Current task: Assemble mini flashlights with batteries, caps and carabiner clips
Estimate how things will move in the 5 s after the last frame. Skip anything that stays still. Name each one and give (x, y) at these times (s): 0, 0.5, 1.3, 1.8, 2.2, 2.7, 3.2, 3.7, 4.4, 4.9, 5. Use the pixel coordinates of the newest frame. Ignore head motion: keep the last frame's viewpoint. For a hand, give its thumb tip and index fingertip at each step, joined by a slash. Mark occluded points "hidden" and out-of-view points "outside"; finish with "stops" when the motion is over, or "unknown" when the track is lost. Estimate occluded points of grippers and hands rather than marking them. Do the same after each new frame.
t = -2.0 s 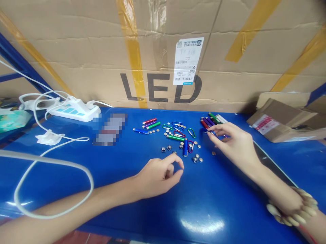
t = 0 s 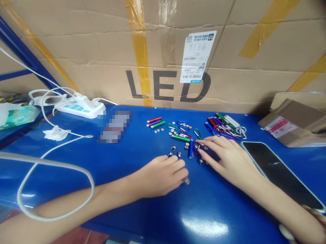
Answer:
blue flashlight barrel: (184, 179) (180, 172) (183, 184) (182, 175) (181, 176) (181, 176) (182, 176) (183, 177) stops
red carabiner clip: (196, 148) (196, 148) (196, 148) (196, 148) (196, 148) (196, 148) (196, 148) (192, 151) stops
silver button battery: (202, 147) (200, 146) (197, 152) (194, 166) (186, 175) hidden hidden hidden hidden hidden hidden
left hand: (183, 177)/(180, 174) (182, 174)/(178, 177) (186, 184)/(182, 184) (186, 179)/(178, 178) (187, 178)/(178, 179) (184, 178)/(177, 179) (186, 179)/(178, 179) (186, 180)/(178, 180) stops
right hand: (202, 149)/(199, 143) (205, 148)/(202, 148) (197, 153)/(197, 153) (199, 168)/(195, 168) (193, 179)/(187, 180) (188, 184)/(183, 180) (196, 153)/(194, 144) (198, 152)/(193, 147) (194, 154)/(191, 148) (191, 152)/(191, 150) (191, 151)/(192, 150)

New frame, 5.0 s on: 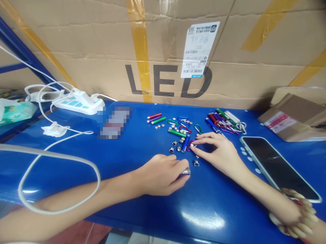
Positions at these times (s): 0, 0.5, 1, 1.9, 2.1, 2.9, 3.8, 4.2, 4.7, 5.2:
blue flashlight barrel: (185, 172) (185, 170) (185, 178) (182, 166) (181, 165) (178, 168) (178, 166) (177, 162) stops
silver flashlight end cap: (196, 163) (196, 163) (196, 163) (196, 163) (196, 163) (196, 163) (197, 163) (197, 163) (197, 155) (191, 154)
silver button battery: (192, 145) (192, 145) (200, 174) (188, 170) hidden hidden hidden hidden hidden hidden
silver button battery: (201, 156) (201, 156) (201, 156) (201, 156) (201, 156) (197, 154) (182, 165) hidden hidden hidden
left hand: (188, 175)/(180, 174) (187, 173)/(180, 173) (191, 178)/(187, 181) (183, 168)/(183, 170) (182, 164)/(180, 167) (181, 163)/(177, 166) (180, 167)/(180, 169) (181, 161)/(178, 165) (185, 163)/(180, 162) (184, 164)/(180, 164)
right hand: (192, 146)/(193, 145) (194, 146)/(193, 145) (205, 174)/(201, 175) (195, 172)/(193, 170) (198, 161)/(199, 155) (197, 154)/(199, 153) (194, 173)/(185, 171) (193, 165)/(194, 158) (194, 156)/(194, 154) (195, 154)/(187, 153)

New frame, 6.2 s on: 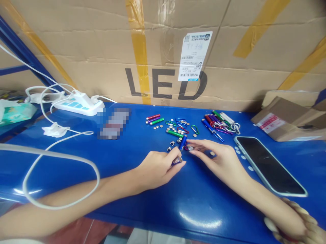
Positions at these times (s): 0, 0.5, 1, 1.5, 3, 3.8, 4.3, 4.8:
blue flashlight barrel: (177, 161) (177, 157) (181, 160) (183, 158) (186, 172) (182, 161) (169, 146) (174, 152)
silver flashlight end cap: (190, 148) (194, 143) (190, 146) (190, 155) (192, 173) (188, 162) (173, 146) (179, 151)
left hand: (183, 162)/(177, 162) (182, 160)/(179, 160) (182, 160)/(182, 161) (182, 160)/(185, 158) (187, 172)/(186, 171) (183, 162)/(185, 161) (171, 151)/(170, 148) (176, 156)/(175, 155)
right hand: (192, 150)/(186, 142) (193, 147)/(191, 140) (191, 147)/(187, 142) (189, 159)/(188, 153) (193, 170)/(194, 183) (186, 161)/(192, 176) (193, 149)/(192, 146) (186, 127)/(184, 126)

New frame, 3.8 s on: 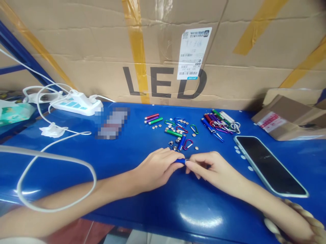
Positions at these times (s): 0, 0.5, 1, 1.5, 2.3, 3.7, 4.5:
blue flashlight barrel: (180, 161) (167, 146) (172, 152) (169, 149) (166, 151) (171, 163) (172, 164)
silver flashlight end cap: (186, 162) (172, 146) (177, 152) (174, 148) (169, 146) (178, 161) (178, 162)
blue carabiner clip: (180, 125) (180, 125) (180, 125) (180, 122) (182, 158) (175, 159) (180, 156)
left hand: (181, 162)/(183, 161) (170, 152)/(169, 148) (174, 156)/(173, 155) (173, 153)/(171, 153) (176, 151)/(169, 157) (179, 166)/(177, 172) (179, 166)/(174, 173)
right hand: (184, 162)/(190, 176) (192, 149)/(191, 146) (185, 126)/(182, 126) (183, 127)/(184, 129) (183, 161)/(175, 153) (186, 164)/(180, 159) (187, 162)/(180, 157)

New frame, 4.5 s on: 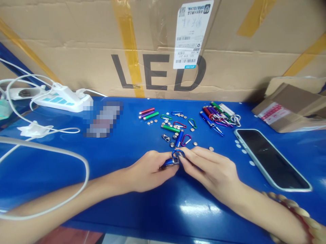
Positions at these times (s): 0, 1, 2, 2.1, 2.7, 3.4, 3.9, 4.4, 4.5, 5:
blue flashlight barrel: (169, 163) (168, 159) (202, 119) stops
blue flashlight barrel: (179, 139) (179, 139) (179, 139) (179, 139) (187, 146) (176, 164) (169, 176) (164, 169) (165, 168) (167, 171)
silver flashlight end cap: (175, 161) (178, 154) hidden hidden hidden hidden hidden hidden hidden hidden
blue carabiner clip: (178, 155) (190, 161) hidden hidden (214, 124) stops
silver button battery: (196, 144) (196, 144) (196, 144) (196, 144) (196, 144) (196, 144) (193, 149) (184, 154) (178, 166) (171, 173)
left hand: (177, 165)/(171, 172) (176, 163)/(176, 158) (168, 149)/(174, 143) (167, 149)/(172, 142) (172, 155)/(173, 146) (176, 160)/(176, 157) (183, 206)/(166, 171) (178, 167)/(159, 173) (174, 166)/(160, 175) (174, 174)/(168, 181)
right hand: (185, 161)/(177, 155) (182, 150)/(174, 144) (196, 130)/(195, 124) (190, 139)/(185, 131) (184, 151)/(182, 145) (191, 149)/(205, 141) (194, 149)/(191, 149) (186, 158)/(185, 158) (186, 166)/(180, 166) (183, 180)/(176, 180)

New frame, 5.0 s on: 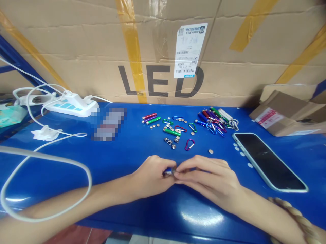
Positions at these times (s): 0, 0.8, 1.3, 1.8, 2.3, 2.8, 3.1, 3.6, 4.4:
blue flashlight barrel: (169, 172) (166, 164) (166, 164) (166, 164) (168, 165) (168, 167) (169, 171) (163, 161) (167, 169)
silver button battery: (211, 151) (200, 148) (194, 147) (191, 142) (182, 154) (173, 167) hidden hidden hidden
silver button battery: (193, 134) (193, 134) (193, 134) (193, 134) (193, 134) (193, 134) (193, 134) (193, 134) (171, 169)
left hand: (176, 174)/(171, 182) (176, 160)/(159, 166) (176, 161)/(160, 167) (176, 162)/(160, 168) (177, 164)/(163, 170) (177, 169)/(165, 174) (178, 172)/(167, 177) (175, 158)/(160, 167) (177, 172)/(164, 174)
right hand: (184, 179)/(178, 179) (202, 144)/(211, 144) (197, 149)/(195, 146) (192, 145)/(193, 141) (187, 158)/(184, 155) (182, 174)/(176, 173) (179, 175)/(175, 173) (196, 137)/(193, 135) (181, 173)/(174, 171)

